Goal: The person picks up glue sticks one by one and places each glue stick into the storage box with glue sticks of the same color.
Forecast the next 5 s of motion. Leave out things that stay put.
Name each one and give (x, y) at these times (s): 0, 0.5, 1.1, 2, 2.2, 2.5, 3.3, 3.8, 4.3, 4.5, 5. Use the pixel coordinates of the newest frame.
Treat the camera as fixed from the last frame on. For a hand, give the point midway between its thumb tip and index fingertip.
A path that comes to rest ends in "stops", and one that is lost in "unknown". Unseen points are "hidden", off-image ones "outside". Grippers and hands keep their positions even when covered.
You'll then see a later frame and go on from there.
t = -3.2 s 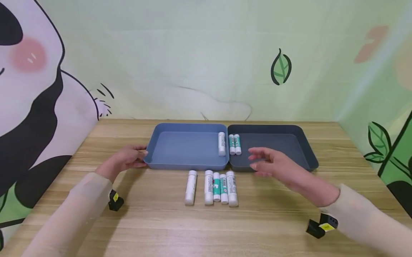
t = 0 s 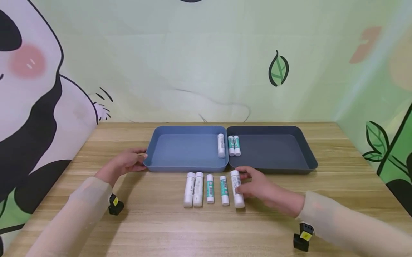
white glue stick: (238, 189) (242, 163) (236, 130) (221, 128) (219, 133) (219, 137) (215, 141) (213, 143) stops
right hand: (231, 176) (235, 151) (230, 121) (216, 122) (215, 126) (214, 130) (209, 135) (208, 135) (209, 135) (210, 135) (211, 132)

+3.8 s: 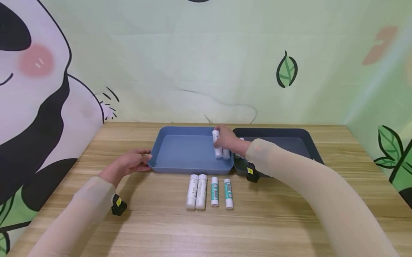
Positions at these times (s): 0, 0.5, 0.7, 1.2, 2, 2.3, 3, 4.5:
right hand: (213, 136) (214, 137) (215, 137) (216, 133) (228, 126) (235, 130) (237, 165) (225, 181)

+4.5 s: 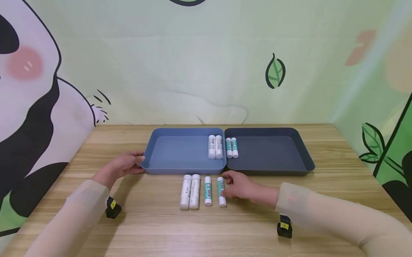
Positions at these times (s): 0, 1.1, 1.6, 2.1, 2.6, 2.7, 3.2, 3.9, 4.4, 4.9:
green and white glue stick: (221, 192) (218, 193) (230, 169) (244, 139) (247, 124) (245, 123) (241, 134) (242, 144) (241, 147) (240, 148)
right hand: (219, 181) (213, 183) (224, 160) (237, 132) (239, 118) (239, 118) (235, 128) (236, 139) (233, 141) (233, 141)

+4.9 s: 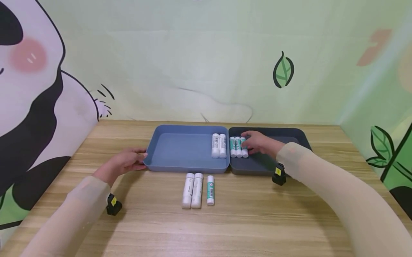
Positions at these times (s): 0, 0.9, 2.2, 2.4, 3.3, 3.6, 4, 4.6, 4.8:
right hand: (236, 140) (240, 136) (227, 166) (222, 171) (210, 178) (208, 179) (208, 181) (211, 182) (212, 180)

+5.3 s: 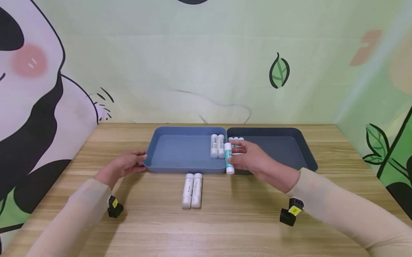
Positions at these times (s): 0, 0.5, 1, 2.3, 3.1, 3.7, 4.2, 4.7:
green and white glue stick: (229, 158) (250, 131) (258, 115) (250, 141) (249, 147) stops
right hand: (224, 149) (243, 123) (250, 110) (244, 136) (242, 141) stops

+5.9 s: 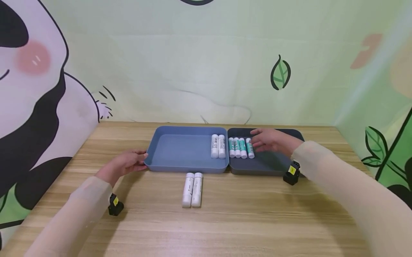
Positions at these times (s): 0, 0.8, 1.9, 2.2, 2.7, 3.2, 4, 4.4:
right hand: (245, 136) (244, 136) (206, 177) (202, 178) (198, 178) (196, 179) (198, 179) (201, 180)

